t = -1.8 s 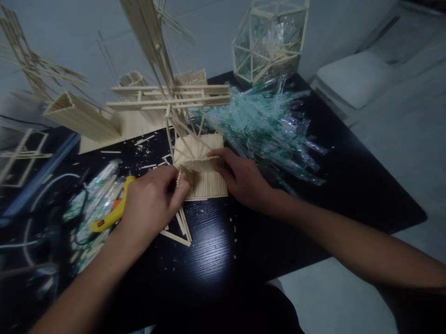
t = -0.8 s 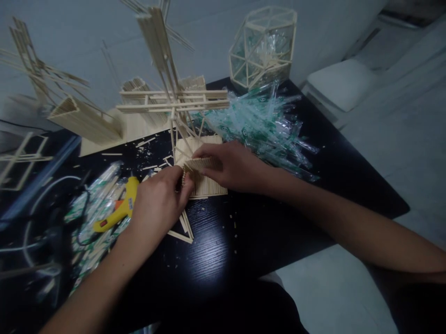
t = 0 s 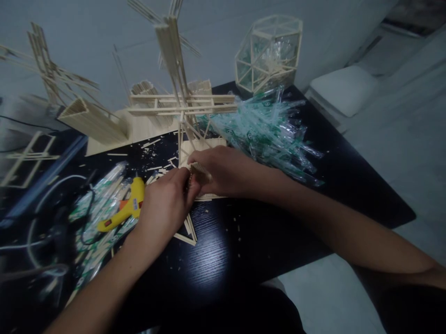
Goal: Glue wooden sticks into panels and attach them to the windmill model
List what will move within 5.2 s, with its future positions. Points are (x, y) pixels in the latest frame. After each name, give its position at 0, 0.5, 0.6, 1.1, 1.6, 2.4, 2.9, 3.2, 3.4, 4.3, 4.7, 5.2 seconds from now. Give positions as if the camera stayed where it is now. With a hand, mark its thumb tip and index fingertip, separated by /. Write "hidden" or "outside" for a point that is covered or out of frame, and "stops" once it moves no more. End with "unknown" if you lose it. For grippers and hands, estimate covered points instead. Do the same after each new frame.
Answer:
yellow hot glue gun: (127, 208) (127, 208) (127, 208) (127, 208) (137, 200) (116, 192) (149, 178) (160, 176) (160, 175) (155, 171) (151, 169) (149, 170)
left hand: (194, 179)/(190, 187) (195, 180)/(191, 188) (195, 179)/(190, 188) (196, 179)/(191, 185) (130, 211)/(129, 200) (128, 195)/(130, 197) (164, 176)/(167, 198) (170, 173)/(173, 194) (171, 171)/(173, 192) (166, 168)/(172, 190) (163, 165)/(168, 191) (163, 166)/(166, 191)

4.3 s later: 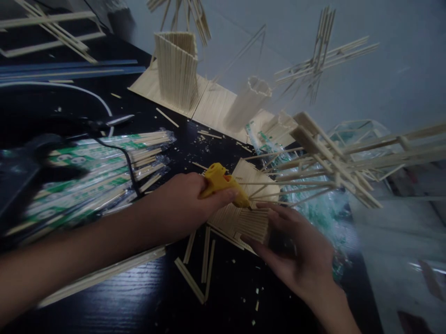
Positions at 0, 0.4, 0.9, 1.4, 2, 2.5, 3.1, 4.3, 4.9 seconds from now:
yellow hot glue gun: (224, 184) (227, 182) (228, 183) (230, 180) (230, 179) (222, 180) (224, 184) (228, 182) (235, 177)
left hand: (241, 190)/(212, 208) (246, 189)/(213, 210) (247, 192)/(213, 210) (250, 191)/(218, 212) (250, 190)/(219, 209) (243, 189)/(214, 205) (242, 192)/(208, 209) (250, 194)/(214, 214) (257, 192)/(219, 210)

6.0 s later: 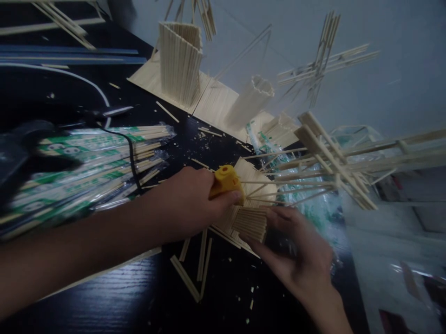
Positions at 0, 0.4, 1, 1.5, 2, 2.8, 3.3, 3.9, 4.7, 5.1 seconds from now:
yellow hot glue gun: (227, 183) (230, 182) (211, 179) (154, 192) (222, 230) (228, 236) (233, 242) (224, 235) (153, 161) (155, 175)
left hand: (238, 194)/(210, 203) (244, 194)/(210, 207) (229, 196)/(204, 203) (131, 205)/(134, 204) (198, 232)/(210, 230) (190, 229)/(218, 227) (189, 232)/(224, 228) (184, 225)/(212, 225) (129, 172)/(137, 153) (123, 190)/(142, 172)

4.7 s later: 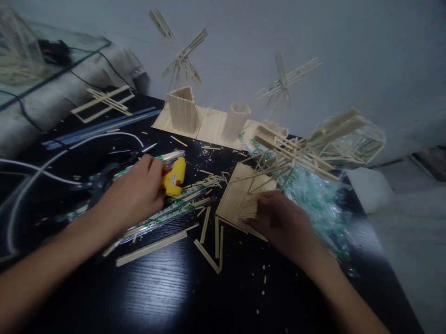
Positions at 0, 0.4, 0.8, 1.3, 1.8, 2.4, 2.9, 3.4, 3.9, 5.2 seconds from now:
yellow hot glue gun: (174, 176) (177, 185) (176, 181) (163, 185) stops
left hand: (161, 184)/(164, 172) (159, 196)/(169, 183) (165, 192)/(168, 178) (250, 210)/(237, 211) (249, 206)/(235, 209) (249, 206)/(235, 209) (246, 206)/(232, 207) stops
right hand: (248, 217)/(257, 203) (247, 217)/(256, 203) (249, 217)/(255, 204) (262, 213)/(256, 197) (260, 203)/(253, 196) (261, 200)/(253, 199) (260, 200)/(253, 198) (258, 199)/(253, 196) (260, 201)/(252, 198) (262, 201)/(252, 193)

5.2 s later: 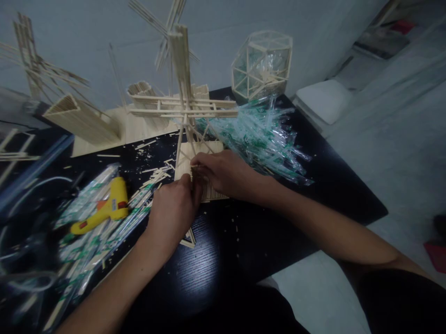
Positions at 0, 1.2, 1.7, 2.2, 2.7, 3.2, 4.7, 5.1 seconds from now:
yellow hot glue gun: (107, 208) (107, 208) (107, 208) (107, 208) (107, 208) (107, 208) (116, 200) (96, 196)
short wooden stick piece: (192, 236) (192, 236) (192, 236) (192, 236) (192, 236) (192, 236) (184, 222) (182, 224)
left hand: (196, 182)/(187, 189) (195, 182)/(188, 189) (195, 183)/(188, 189) (195, 183)/(188, 189) (195, 182)/(189, 188) (198, 188)/(185, 194) (103, 212)/(102, 199) (106, 206)/(109, 199)
right hand: (201, 170)/(192, 168) (201, 172)/(197, 176) (201, 171)/(194, 173) (200, 171)/(190, 168) (199, 173)/(198, 176) (199, 170)/(189, 161) (198, 226)/(181, 219) (195, 226)/(190, 229)

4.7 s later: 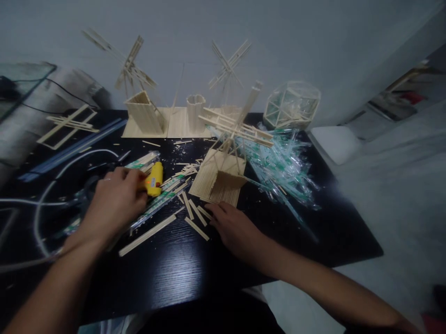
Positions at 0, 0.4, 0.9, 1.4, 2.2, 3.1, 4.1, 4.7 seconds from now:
yellow hot glue gun: (153, 180) (147, 172) (151, 186) (156, 193) (170, 209) (177, 217) (173, 207) (170, 201)
short wooden stick piece: (205, 213) (204, 215) (209, 215) (210, 220) (218, 211) (217, 215) stops
left hand: (144, 187)/(142, 177) (155, 182)/(152, 177) (162, 196)/(168, 192) (158, 202)/(168, 205) (170, 218)/(171, 225) (174, 224)/(176, 230) (176, 215)/(171, 223) (172, 209)/(161, 225)
right hand: (216, 220)/(202, 210) (215, 219)/(209, 220) (209, 224)/(207, 213) (215, 235)/(206, 204) (233, 241)/(212, 192) (229, 247)/(209, 197) stops

